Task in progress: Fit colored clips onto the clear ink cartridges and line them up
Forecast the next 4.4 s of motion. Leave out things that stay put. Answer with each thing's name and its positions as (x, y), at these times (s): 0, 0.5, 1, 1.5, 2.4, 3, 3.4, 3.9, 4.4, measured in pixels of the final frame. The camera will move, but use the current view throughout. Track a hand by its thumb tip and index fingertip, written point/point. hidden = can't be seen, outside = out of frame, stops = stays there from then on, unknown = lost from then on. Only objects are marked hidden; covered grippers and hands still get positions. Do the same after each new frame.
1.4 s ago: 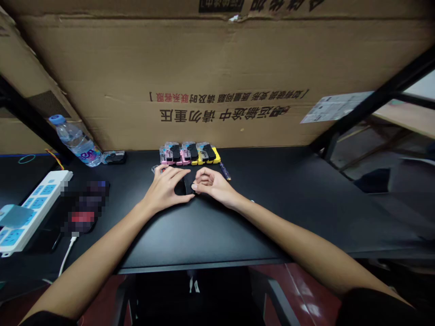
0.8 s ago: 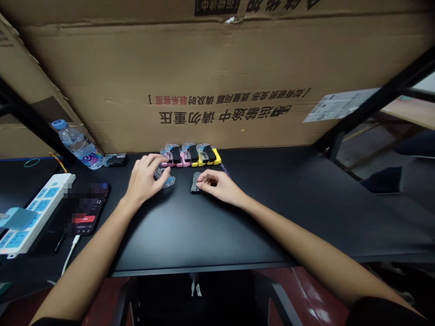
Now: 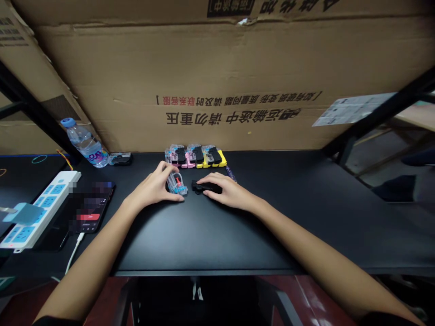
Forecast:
clear ink cartridge with blue and red parts: (177, 184) (188, 184) (186, 175) (187, 173) (191, 173) (192, 175) (193, 174) (193, 183) (193, 167)
black cartridge clip: (203, 187) (206, 181) (203, 184) (202, 181) (201, 179) (201, 181) (201, 179) (203, 185) (201, 172)
left hand: (183, 199)/(181, 173) (190, 198)/(192, 166) (192, 184)/(189, 169) (192, 182)/(190, 176) (193, 184)/(189, 174) (195, 187)/(193, 174) (194, 185)/(192, 172) (191, 183)/(192, 179) (194, 181)/(188, 184)
right hand: (205, 191)/(196, 184) (209, 180)/(199, 175) (204, 182)/(201, 172) (204, 180)/(203, 173) (203, 181)/(205, 174) (202, 181)/(204, 174) (203, 178)/(204, 172) (205, 173)/(199, 177) (203, 177)/(207, 181)

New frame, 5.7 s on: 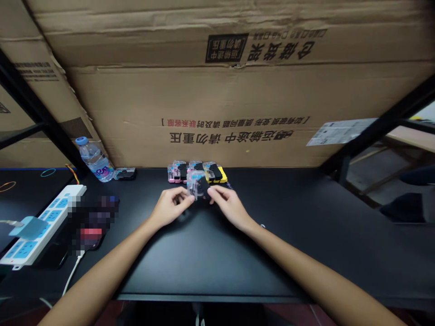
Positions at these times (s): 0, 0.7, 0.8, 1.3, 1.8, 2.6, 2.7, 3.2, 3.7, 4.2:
clear ink cartridge with blue and red parts: (196, 186) (190, 182) (190, 188) (192, 196) (185, 161) stops
black cartridge clip: (204, 188) (198, 186) (198, 191) (202, 196) (196, 161) stops
left hand: (194, 195)/(190, 202) (195, 199)/(187, 204) (196, 202)/(187, 206) (200, 209)/(193, 206) (188, 203)/(190, 204) (180, 194)/(184, 187) (181, 196)/(186, 186) (173, 186)/(174, 178) (177, 190)/(179, 170) (177, 189)/(179, 170)
right hand: (207, 187)/(205, 196) (202, 194)/(198, 196) (197, 200)/(195, 188) (197, 203)/(195, 185) (191, 161)/(194, 156) (215, 154)/(218, 159) (228, 161)/(230, 166) (223, 178)/(221, 169) (216, 185)/(214, 168) (215, 188)/(214, 168)

